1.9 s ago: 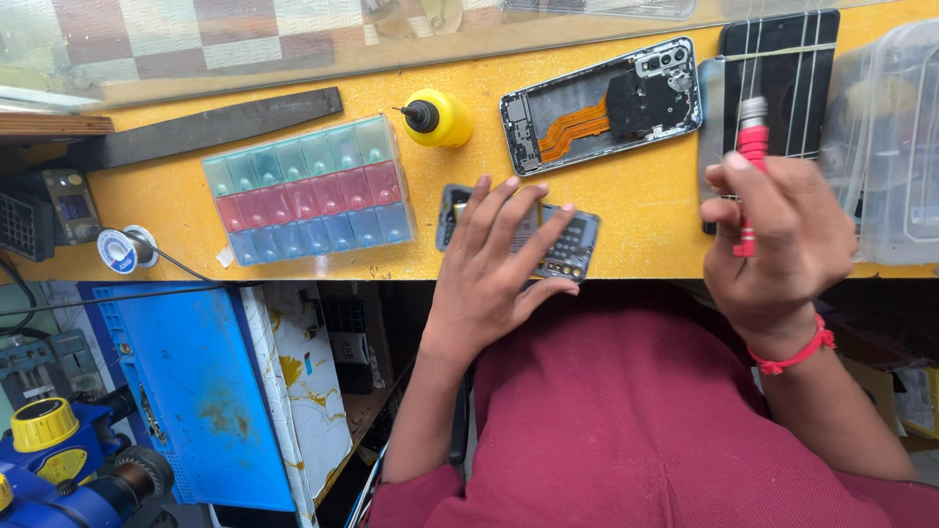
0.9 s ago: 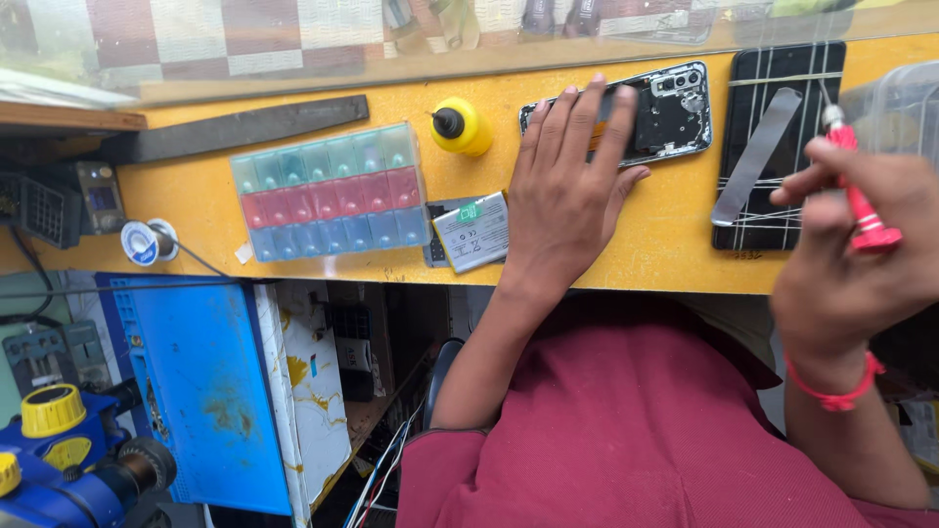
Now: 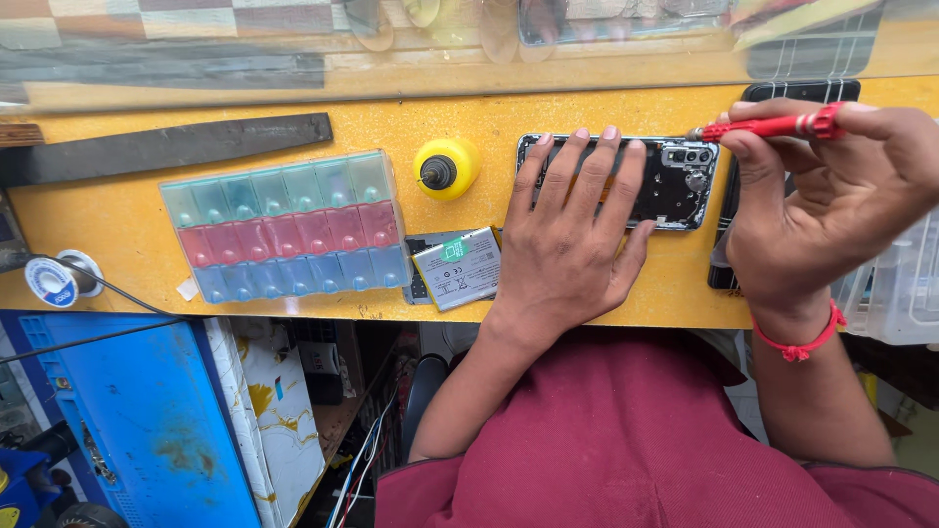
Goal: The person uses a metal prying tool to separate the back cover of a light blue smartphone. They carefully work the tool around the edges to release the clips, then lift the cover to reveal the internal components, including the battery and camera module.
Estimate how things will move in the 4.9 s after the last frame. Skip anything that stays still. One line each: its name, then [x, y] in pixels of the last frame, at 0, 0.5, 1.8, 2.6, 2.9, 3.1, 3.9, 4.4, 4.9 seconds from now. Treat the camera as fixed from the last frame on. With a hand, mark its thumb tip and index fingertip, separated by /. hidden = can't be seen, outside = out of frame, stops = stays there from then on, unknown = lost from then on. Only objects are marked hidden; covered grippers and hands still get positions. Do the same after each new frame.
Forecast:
red precision screwdriver: [766, 128] [760, 141] [734, 151] [727, 140] [731, 137] [732, 123] [737, 119] [722, 125] [725, 129]
right hand: [741, 130]/[853, 114] [730, 148]/[836, 137] [686, 157]/[783, 145] [692, 157]/[784, 137] [697, 146]/[787, 126] [707, 139]/[799, 116] [700, 136]/[795, 108] [704, 131]/[778, 109] [706, 139]/[785, 121]

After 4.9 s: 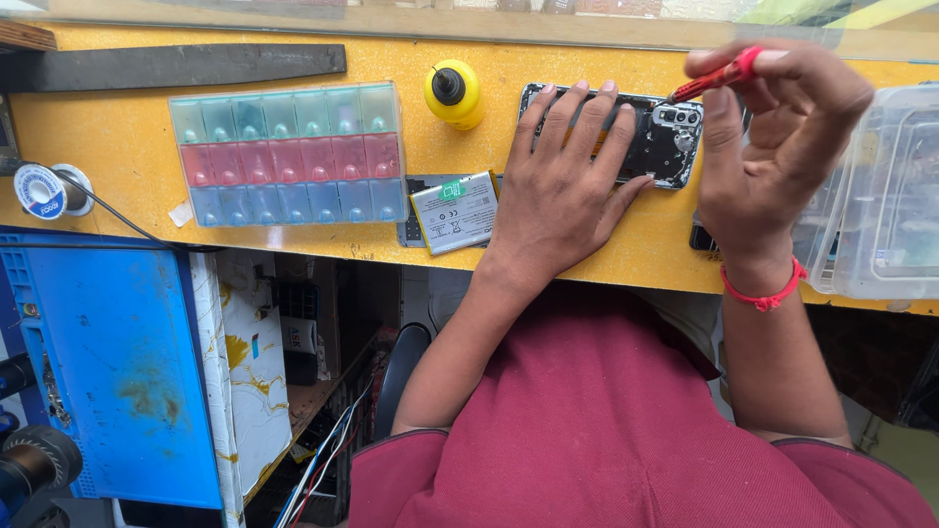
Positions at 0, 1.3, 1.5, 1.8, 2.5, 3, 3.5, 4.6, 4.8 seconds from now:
red precision screwdriver: [713, 79] [724, 77] [723, 65] [705, 78] [747, 74] [758, 119] [774, 123] [757, 156] [758, 161]
left hand: [651, 180]/[626, 107] [648, 181]/[625, 109] [650, 181]/[624, 109] [649, 181]/[624, 109] [648, 179]/[624, 109] [638, 169]/[633, 127] [601, 151]/[588, 139] [617, 205]/[625, 154] [642, 224]/[647, 160]
right hand: [695, 92]/[766, 67] [702, 81]/[773, 55] [692, 83]/[768, 56] [684, 90]/[745, 60] [717, 89]/[804, 61] [736, 128]/[840, 109] [749, 135]/[834, 105] [742, 159]/[809, 156] [745, 159]/[809, 162]

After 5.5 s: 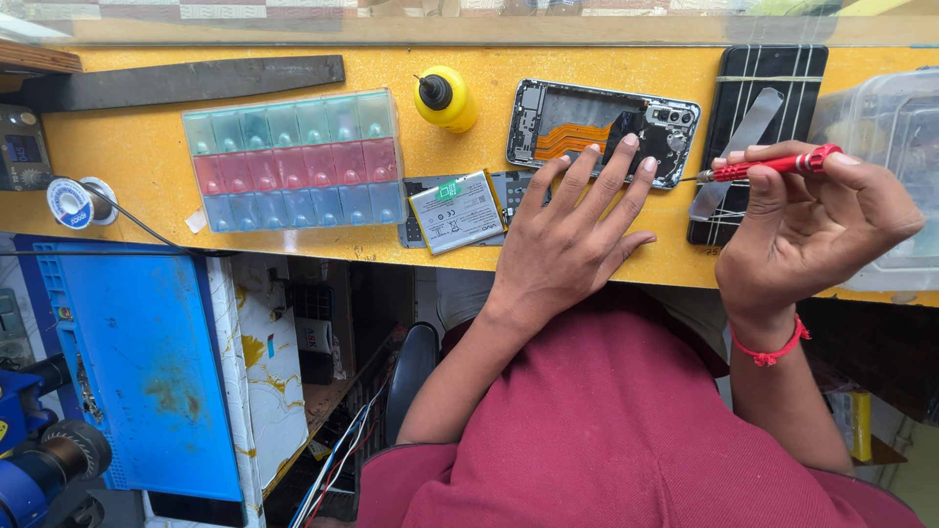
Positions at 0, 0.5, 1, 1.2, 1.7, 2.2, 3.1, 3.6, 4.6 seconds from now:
red precision screwdriver: [766, 166] [774, 148] [774, 149] [773, 150] [765, 152] [751, 131] [729, 139] [726, 142] [711, 142]
left hand: [650, 235]/[649, 162] [639, 226]/[644, 163] [636, 223]/[642, 163] [637, 224]/[640, 164] [634, 225]/[641, 164] [633, 222]/[635, 163] [637, 222]/[633, 162] [636, 221]/[632, 160] [624, 212]/[609, 159]
right hand: [760, 162]/[832, 170] [747, 157]/[832, 145] [746, 150]/[833, 141] [745, 149]/[833, 143] [735, 155]/[826, 150] [728, 125]/[814, 116] [704, 136]/[779, 121] [700, 141]/[767, 133] [673, 159]/[754, 136]

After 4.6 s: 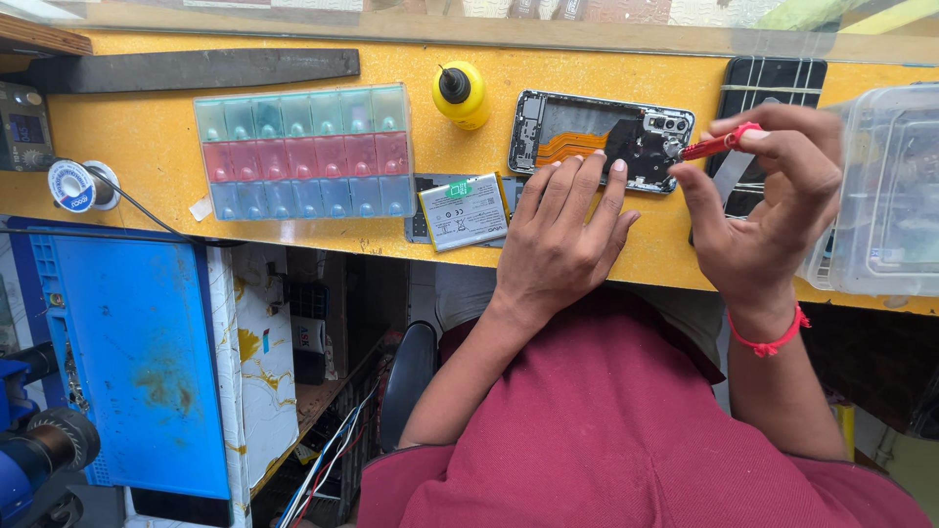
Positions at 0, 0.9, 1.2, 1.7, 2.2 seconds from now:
left hand: [628, 213]/[616, 161] [580, 204]/[592, 165] stops
right hand: [678, 162]/[760, 140] [676, 162]/[731, 142] [700, 146]/[762, 127] [693, 156]/[777, 140] [691, 161]/[760, 143]

